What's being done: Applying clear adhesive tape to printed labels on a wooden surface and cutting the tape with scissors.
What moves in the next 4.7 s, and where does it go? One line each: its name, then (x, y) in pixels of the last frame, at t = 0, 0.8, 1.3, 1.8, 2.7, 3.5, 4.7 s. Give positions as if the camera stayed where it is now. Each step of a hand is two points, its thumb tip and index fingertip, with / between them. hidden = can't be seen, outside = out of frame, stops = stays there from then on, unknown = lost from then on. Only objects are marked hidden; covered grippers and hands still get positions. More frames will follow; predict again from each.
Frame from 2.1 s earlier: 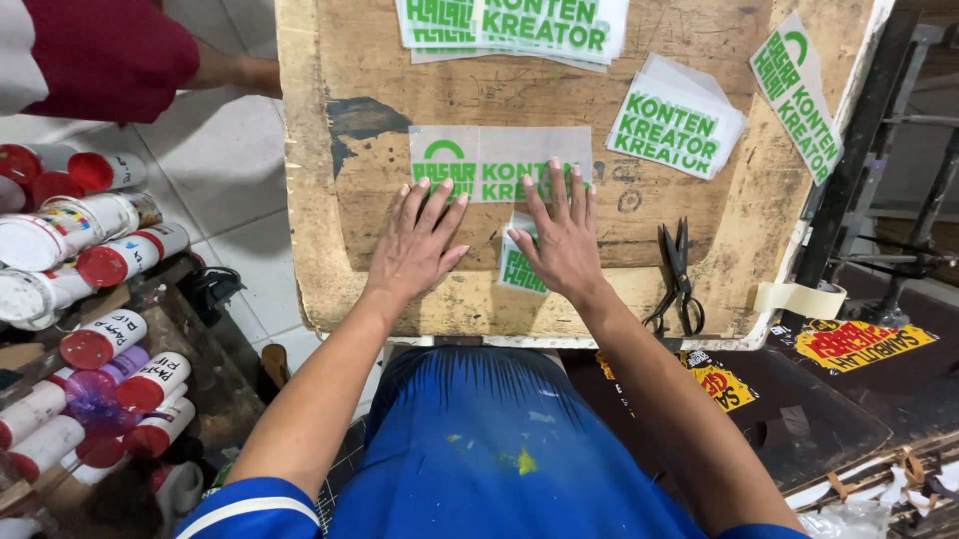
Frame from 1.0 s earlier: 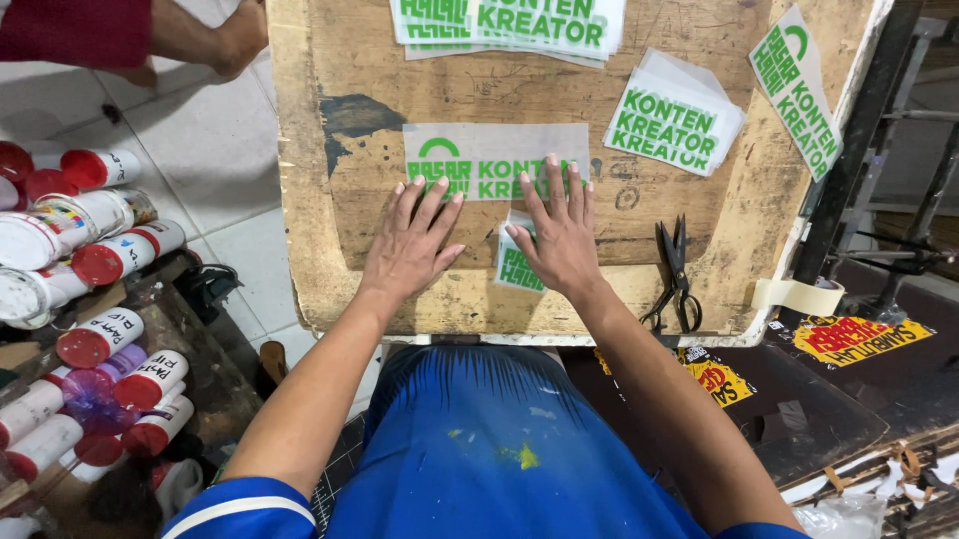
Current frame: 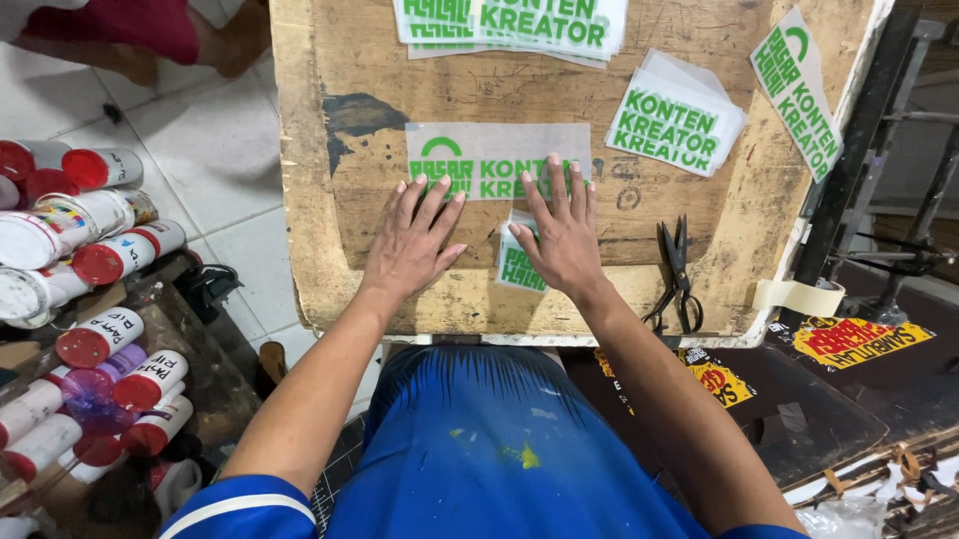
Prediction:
black scissors: (676, 279) (676, 279) (676, 279) (676, 279) (718, 357) (764, 403) (778, 361)
left hand: (465, 244)/(463, 195) (465, 243)/(463, 196) (463, 245)/(463, 197) (473, 227)/(459, 185) (747, 305)/(747, 290) (765, 313)/(774, 303) (738, 307)/(731, 300)

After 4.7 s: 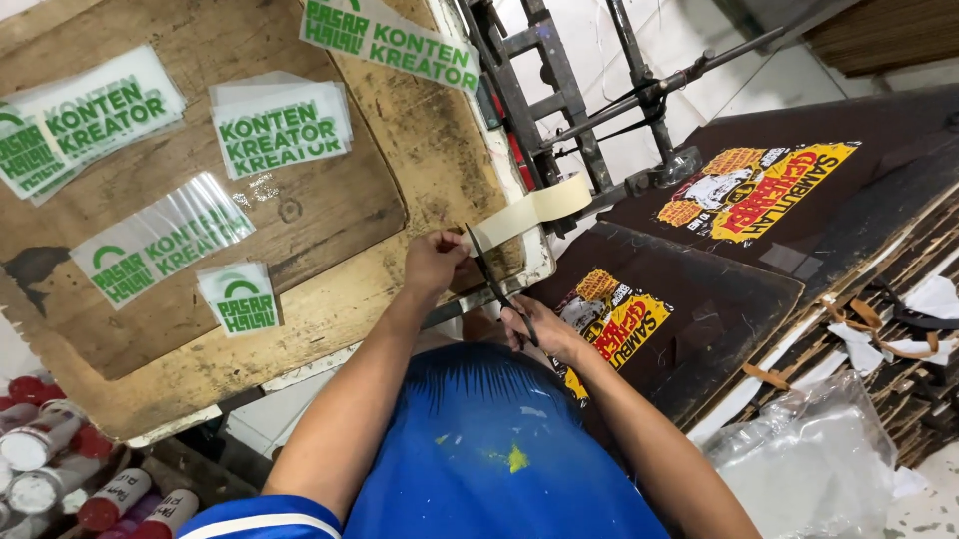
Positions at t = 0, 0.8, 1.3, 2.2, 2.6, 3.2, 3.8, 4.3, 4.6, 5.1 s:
black scissors: (496, 287) (490, 286) (487, 286) (462, 284) (422, 262) (419, 233) stops
small piece of tape: hidden hidden hidden (395, 275) (257, 328) (138, 349) hidden hidden hidden hidden
left hand: (468, 249)/(464, 245) (465, 251)/(459, 248) (462, 247)/(458, 247) (393, 280)/(391, 277) (246, 337)/(255, 329) (115, 368)/(135, 362) (99, 313)/(87, 295) (92, 314)/(82, 294) (98, 313)/(84, 292) (121, 314)/(99, 288)
right hand: (494, 309)/(504, 328) (492, 304)/(502, 325) (489, 307)/(502, 326) (459, 332)/(479, 307) (402, 320)/(409, 300) (152, 343)/(157, 335) (123, 292)/(136, 283) (128, 294)/(151, 282) stops

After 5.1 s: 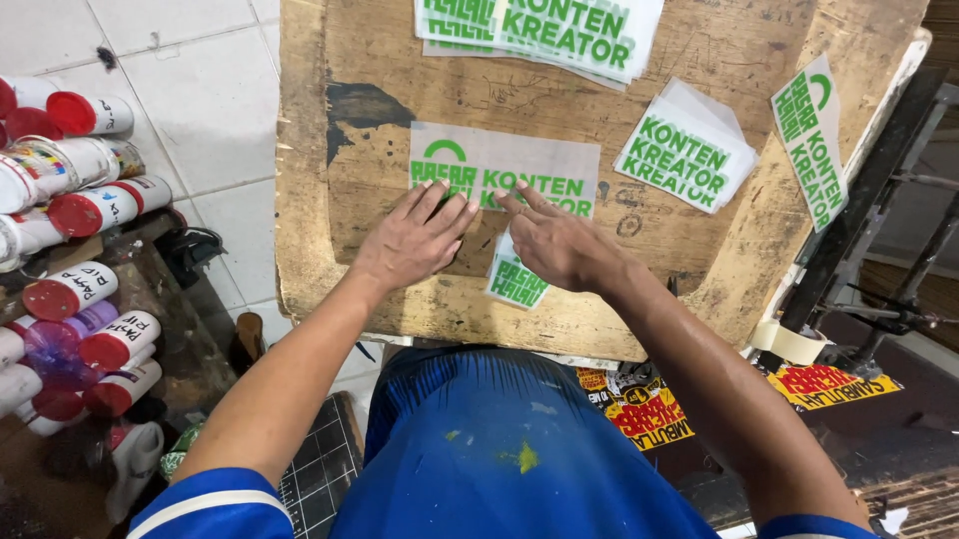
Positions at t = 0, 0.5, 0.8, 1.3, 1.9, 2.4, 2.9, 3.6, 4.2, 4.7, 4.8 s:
small piece of tape: hidden hidden hidden (490, 181) (478, 179) (476, 177) (476, 172) (474, 174) (475, 175) (472, 168) (461, 160)
Pasar Halal logo label: (444, 163) (444, 163) (443, 162) (442, 161) (443, 161) (442, 161) (441, 161) (440, 160) (438, 164) (432, 163) (423, 160)
Konten Kreator text label: (539, 174) (541, 175) (540, 174) (544, 175) (542, 175) (543, 175) (541, 176) (541, 177) (538, 175) (536, 164) (524, 146)
left hand: (462, 241)/(471, 209) (460, 241)/(472, 208) (459, 241)/(471, 208) (456, 244)/(473, 196) (456, 245)/(454, 220) (454, 239)/(467, 205) (456, 238)/(459, 213) (455, 244)/(468, 204) (430, 220)/(431, 190) (396, 212)/(364, 167) (393, 210)/(348, 165)
right hand: (515, 247)/(525, 236) (513, 248)/(523, 238) (512, 246)/(520, 235) (497, 164)/(509, 173) (486, 162)/(497, 172) (485, 160)/(490, 169) (474, 178)/(488, 169) (473, 150)/(504, 133) (495, 171)/(520, 114) (514, 195)/(533, 137) (512, 187)/(533, 130)

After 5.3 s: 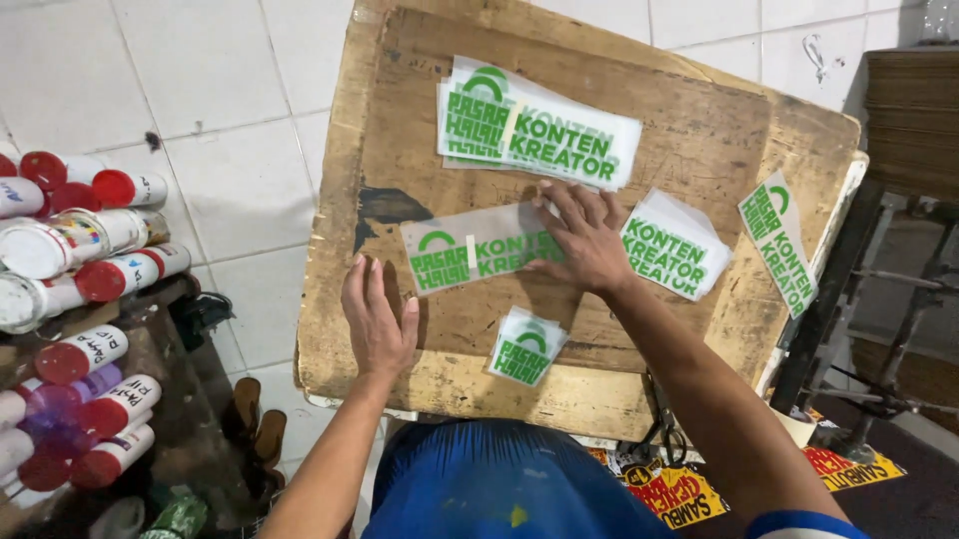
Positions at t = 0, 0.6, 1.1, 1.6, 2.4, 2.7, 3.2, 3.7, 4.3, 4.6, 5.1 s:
small piece of tape: (470, 252) (511, 146) (520, 142) stops
Pasar Halal logo label: (436, 255) (473, 129) (488, 133) stops
Konten Kreator text label: (524, 237) (570, 143) (578, 156) stops
Pasar Halal logo label: (526, 350) (526, 350) (526, 350) (527, 351) (457, 259) stops
Konten Kreator text label: (670, 247) (670, 247) (651, 239) (653, 239) (627, 246) (556, 251) (553, 263) stops
left hand: (411, 300)/(377, 259) (417, 297)/(383, 258) (481, 334)/(483, 307) (524, 357)/(528, 336) (450, 263)/(439, 229) (447, 264)/(429, 232) (476, 333)/(477, 289) stops
right hand: (523, 267)/(535, 204) (561, 175)/(588, 127) (657, 234)/(678, 210) (681, 272)/(710, 248) (671, 295)/(674, 272) (589, 277)/(619, 248) (520, 330)/(538, 285) (510, 329)/(532, 282) stops

